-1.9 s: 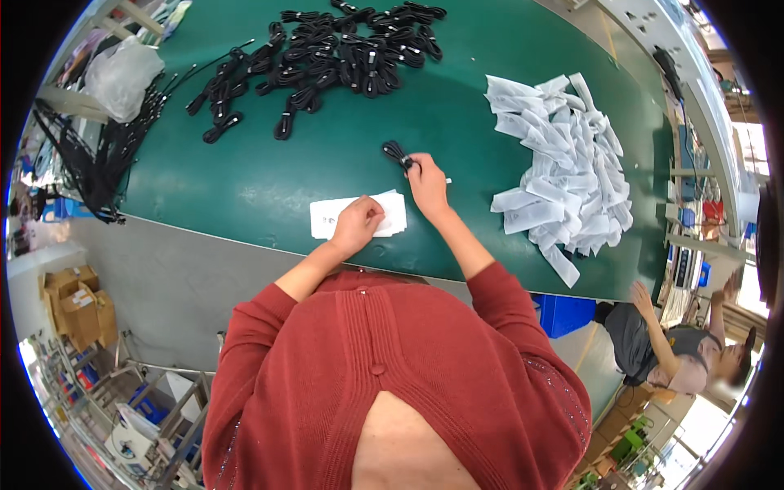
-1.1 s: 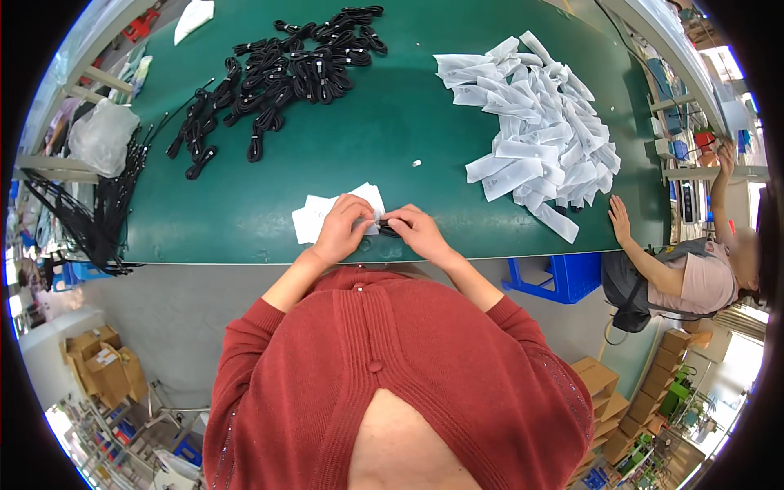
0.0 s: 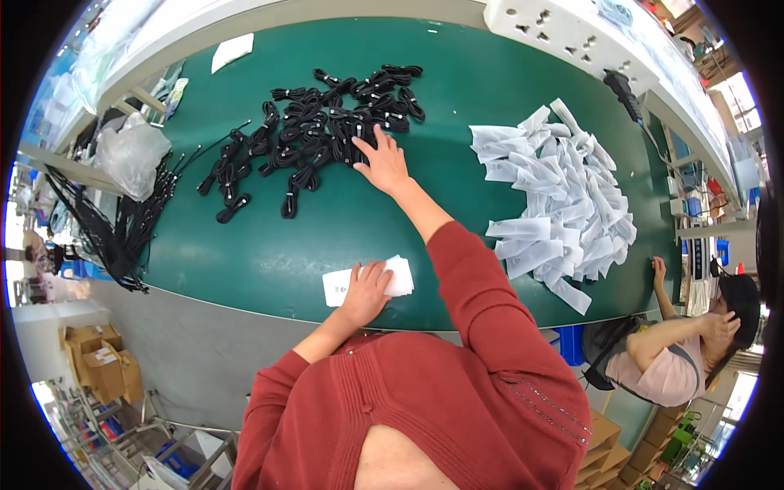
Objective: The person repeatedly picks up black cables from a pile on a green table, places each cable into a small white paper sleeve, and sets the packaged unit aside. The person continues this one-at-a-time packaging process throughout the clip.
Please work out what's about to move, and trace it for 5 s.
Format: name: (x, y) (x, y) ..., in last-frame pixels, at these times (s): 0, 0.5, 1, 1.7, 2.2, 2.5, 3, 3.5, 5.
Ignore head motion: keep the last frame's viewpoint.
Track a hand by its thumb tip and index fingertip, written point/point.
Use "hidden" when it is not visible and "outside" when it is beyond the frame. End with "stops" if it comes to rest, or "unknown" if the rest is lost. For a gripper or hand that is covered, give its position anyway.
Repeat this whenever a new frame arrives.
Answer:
coiled black cable: hidden hidden (416, 263) (406, 285) (413, 295) (414, 279) hidden hidden hidden
white paper sleeve: hidden hidden hidden (367, 280) (368, 268) (393, 269) (505, 243) (521, 247) (521, 247)
coiled black cable: hidden hidden (426, 232) (426, 232) (426, 232) (426, 232) (426, 232) (422, 233) (406, 290)
left hand: (386, 297)/(389, 273) (387, 292)/(387, 277) (378, 282)/(376, 278) (376, 276)/(374, 273) (390, 290)/(392, 287) (399, 274)/(399, 272) (404, 267)/(403, 258) (386, 279)/(383, 277) (376, 273)/(373, 271)
right hand: (361, 166)/(359, 139) (415, 218)/(410, 204) (412, 276)/(418, 257) (412, 294)/(408, 277) (414, 281)/(408, 289) (415, 288)/(421, 268) (536, 237)/(541, 230) (432, 245)/(436, 235) (413, 300)/(414, 291)

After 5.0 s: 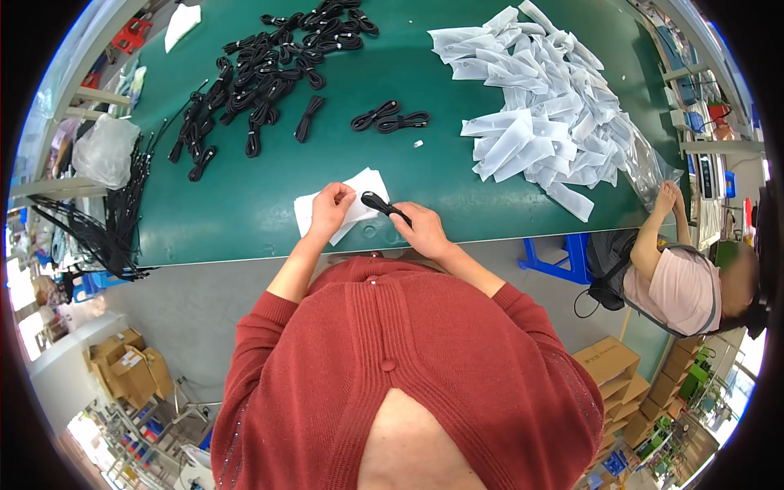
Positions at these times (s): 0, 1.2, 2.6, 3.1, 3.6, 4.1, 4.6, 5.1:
coiled black cable: (385, 207) (386, 223) hidden hidden hidden hidden hidden hidden
white paper sleeve: (345, 214) (361, 212) (509, 129) (509, 129) (509, 129) (509, 129) hidden hidden
coiled black cable: (403, 121) (403, 121) (401, 190) (400, 212) (396, 206) (389, 160) hidden hidden
white paper sleeve: hidden hidden hidden (364, 206) (361, 204) (389, 189) (498, 122) (510, 129)
left hand: (353, 195)/(350, 194) (362, 203)/(362, 201) (364, 199)/(361, 197) (369, 204)/(368, 202) (365, 196)/(362, 193) (375, 156)/(382, 158) (363, 194)/(358, 184) (367, 199)/(364, 196)
right hand: (393, 216)/(394, 207) (381, 232)/(381, 215) (410, 205)/(409, 190) (401, 222)/(397, 208) (397, 212)/(397, 194) (390, 181)/(390, 157) (525, 126)/(530, 118) (387, 129)/(384, 121)

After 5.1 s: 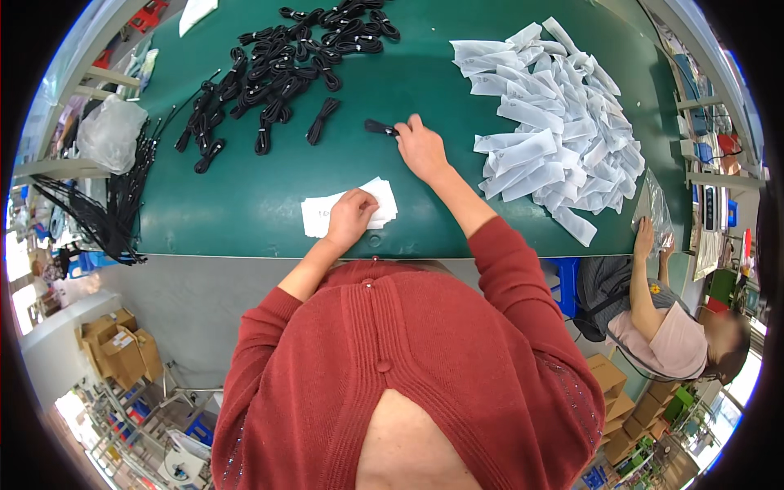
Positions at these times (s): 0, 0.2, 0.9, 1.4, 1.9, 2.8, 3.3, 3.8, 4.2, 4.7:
coiled black cable: (386, 129) (401, 168) (406, 217) (390, 219) hidden hidden hidden hidden hidden hidden
white paper sleeve: hidden hidden (352, 197) (367, 218) (383, 204) (492, 131) stops
coiled black cable: (322, 120) (322, 120) (322, 120) (322, 120) (322, 120) (319, 126) (417, 145) (399, 212) (400, 220) (386, 186)
white paper sleeve: hidden hidden hidden hidden hidden hidden hidden (368, 214) (377, 219) (385, 213)
left hand: (374, 207)/(371, 204) (372, 205)/(368, 202) (372, 209)/(370, 206) (368, 202)/(366, 197) (375, 194)/(372, 194) (376, 212)/(375, 210) (371, 207)/(369, 205) (373, 206)/(369, 204) (383, 213)/(381, 210) (375, 170)/(387, 169)
right hand: (400, 138)/(397, 129) (414, 176)/(412, 169) (416, 209)/(408, 225) (402, 225)/(400, 214) (394, 214)/(398, 194) (328, 137)/(318, 123) (422, 153)/(424, 142) (409, 211)/(405, 203) (399, 207)/(403, 203) (400, 207)/(399, 188)

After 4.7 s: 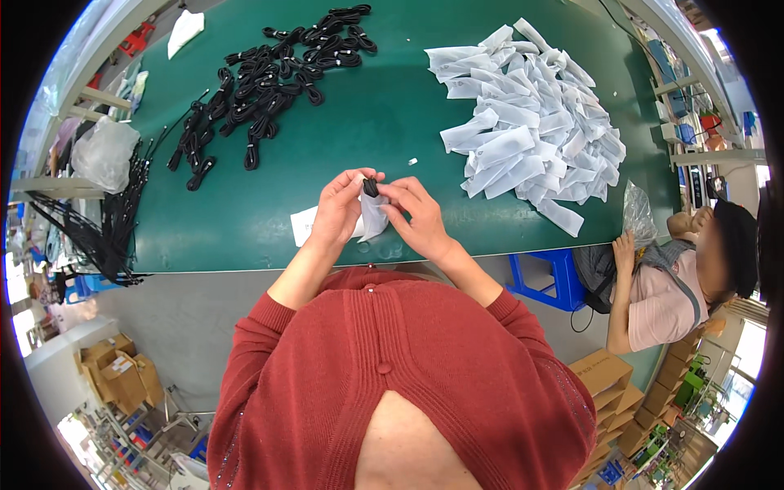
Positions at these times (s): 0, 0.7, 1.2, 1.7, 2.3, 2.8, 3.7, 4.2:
white paper sleeve: (371, 216) (409, 188) hidden hidden hidden hidden hidden hidden
pile of coiled black cables: (263, 83) (263, 83) (263, 83) (265, 89) (282, 90) (302, 122) (305, 119) (312, 115)
coiled black cable: hidden hidden hidden hidden hidden hidden (291, 60) (384, 197)
left hand: (359, 175)/(370, 173) (403, 230)/(402, 202) (273, 182)/(261, 173) (206, 158)/(187, 154) (230, 122)/(225, 110) (255, 154)/(239, 137) (270, 162)/(236, 144) (394, 223)/(382, 211)
right hand: (385, 208)/(383, 190) (435, 182)/(440, 180) (448, 121)/(460, 98) (362, 31)/(374, 12) (339, 43)/(344, 31) (304, 39)/(307, 26) (297, 63)/(297, 58) (377, 190)/(372, 187)

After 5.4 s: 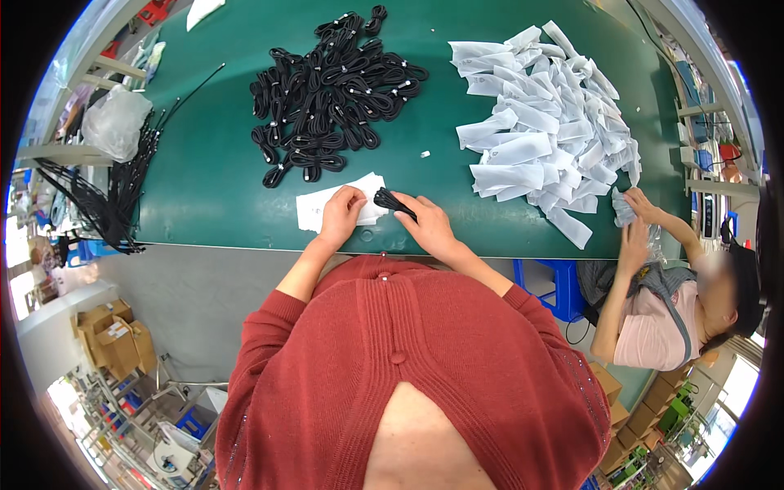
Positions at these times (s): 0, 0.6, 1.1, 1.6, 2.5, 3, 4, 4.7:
white paper sleeve: (359, 206) (363, 203) (407, 184) (469, 151) (469, 151) (469, 151) hidden hidden
coiled black cable: hidden hidden hidden (359, 133) (392, 217) hidden hidden hidden
white paper sleeve: hidden hidden hidden hidden (344, 203) (380, 187) (494, 146) (494, 146)
coiled black cable: hidden hidden hidden hidden hidden hidden (392, 148) (393, 217)
left hand: (362, 201)/(359, 199) (371, 202)/(367, 198) (379, 177)/(378, 172) (374, 212)/(374, 205) (370, 207)/(367, 204) (379, 183)/(378, 184) (369, 200)/(365, 197) (366, 202)/(363, 199)
right hand: (397, 214)/(394, 193) (384, 210)/(386, 195) (429, 171)/(433, 170) (365, 150)/(363, 133) (399, 214)/(396, 210) (390, 197)/(392, 186) (397, 164)/(402, 144) (403, 227)/(397, 211)

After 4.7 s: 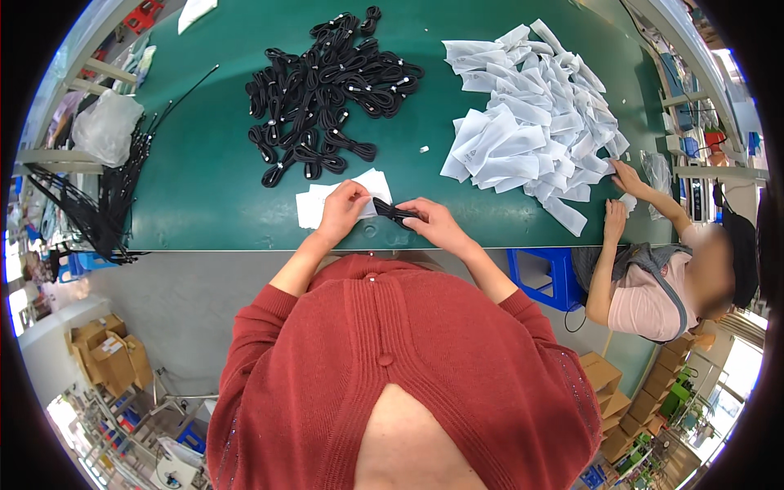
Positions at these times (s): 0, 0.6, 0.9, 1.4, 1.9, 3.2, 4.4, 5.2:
white paper sleeve: (358, 203) (385, 186) (441, 165) (473, 133) (473, 133) (473, 133) hidden hidden
coiled black cable: (353, 146) (353, 146) (353, 146) (350, 145) (401, 199) (394, 201) hidden hidden
white paper sleeve: hidden hidden hidden hidden (357, 203) (373, 201) (491, 146) (491, 146)
coiled black cable: hidden hidden hidden hidden hidden hidden (366, 141) (391, 207)
left hand: (366, 199)/(363, 196) (378, 186)/(376, 185) (387, 177)/(386, 170) (374, 203)/(371, 197) (366, 195)/(364, 193) (376, 194)/(373, 191) (375, 202)/(370, 199) (367, 200)/(366, 196)
right hand: (405, 222)/(398, 206) (397, 202)/(401, 178) (464, 156)/(467, 149) (360, 161)/(362, 145) (413, 211)/(412, 202) (395, 212)/(400, 184) (375, 154)/(376, 148) (407, 214)/(403, 202)

